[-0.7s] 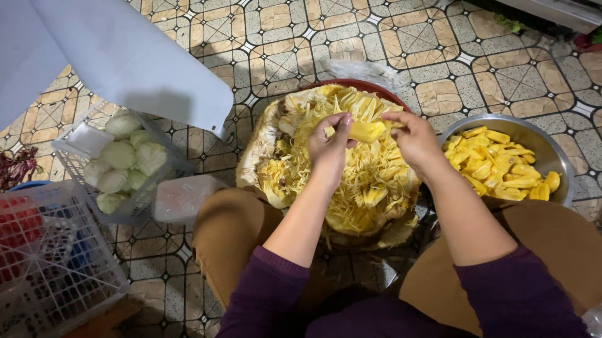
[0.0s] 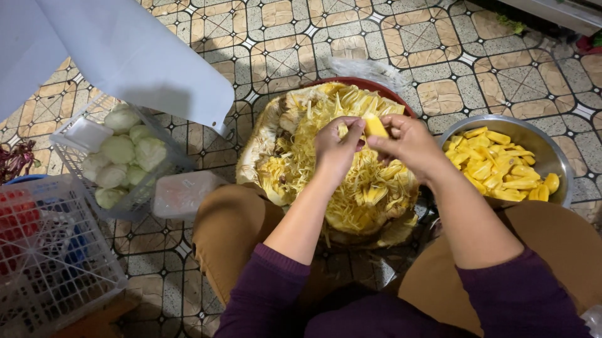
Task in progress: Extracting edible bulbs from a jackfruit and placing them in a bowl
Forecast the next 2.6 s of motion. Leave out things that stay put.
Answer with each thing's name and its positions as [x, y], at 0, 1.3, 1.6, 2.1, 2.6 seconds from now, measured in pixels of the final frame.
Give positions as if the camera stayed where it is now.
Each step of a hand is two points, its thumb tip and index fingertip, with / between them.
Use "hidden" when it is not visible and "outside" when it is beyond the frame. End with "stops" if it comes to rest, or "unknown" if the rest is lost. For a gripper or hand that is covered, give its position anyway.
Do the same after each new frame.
bright yellow jackfruit bulb: [374, 127] [402, 120] [499, 100] hidden hidden
pale fibrous jackfruit piece: hidden hidden [352, 135] [364, 151] [356, 142]
left hand: [361, 124]/[362, 124] [357, 123]/[363, 128] [351, 115]/[357, 122] [364, 113]/[384, 129] [342, 119]/[347, 119]
right hand: [371, 136]/[373, 131] [400, 129]/[392, 104] [488, 103]/[488, 88] [383, 142]/[380, 125] [362, 150]/[367, 141]

